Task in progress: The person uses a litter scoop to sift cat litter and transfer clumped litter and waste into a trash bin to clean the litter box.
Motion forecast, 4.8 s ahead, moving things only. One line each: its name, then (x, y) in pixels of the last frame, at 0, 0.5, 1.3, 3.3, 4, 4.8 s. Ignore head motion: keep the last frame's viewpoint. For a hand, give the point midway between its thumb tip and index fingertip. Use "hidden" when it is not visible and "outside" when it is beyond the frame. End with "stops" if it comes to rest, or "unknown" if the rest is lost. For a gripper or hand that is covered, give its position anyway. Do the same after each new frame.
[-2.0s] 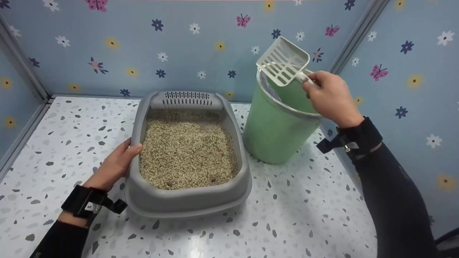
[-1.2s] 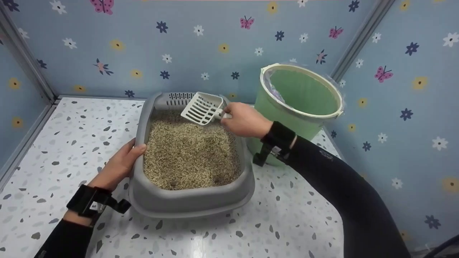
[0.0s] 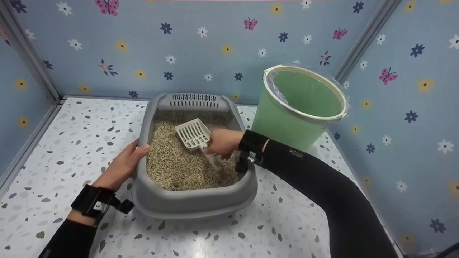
gray plastic litter box: (194, 156) (194, 156) (195, 155) (173, 153) (171, 151) (173, 146)
left hand: (141, 137) (141, 136) (135, 149) unknown
right hand: (204, 150) (214, 122) (243, 147) (228, 155) (237, 157) (245, 162)

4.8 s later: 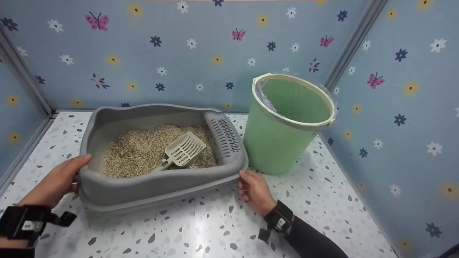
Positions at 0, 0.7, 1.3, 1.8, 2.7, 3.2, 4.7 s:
gray plastic litter box: (162, 156) (161, 153) (159, 150) (160, 150) (165, 151) (170, 151) (181, 151)
right hand: (236, 170) (237, 166) (232, 159) (228, 168) (233, 165) (234, 169) (231, 161)

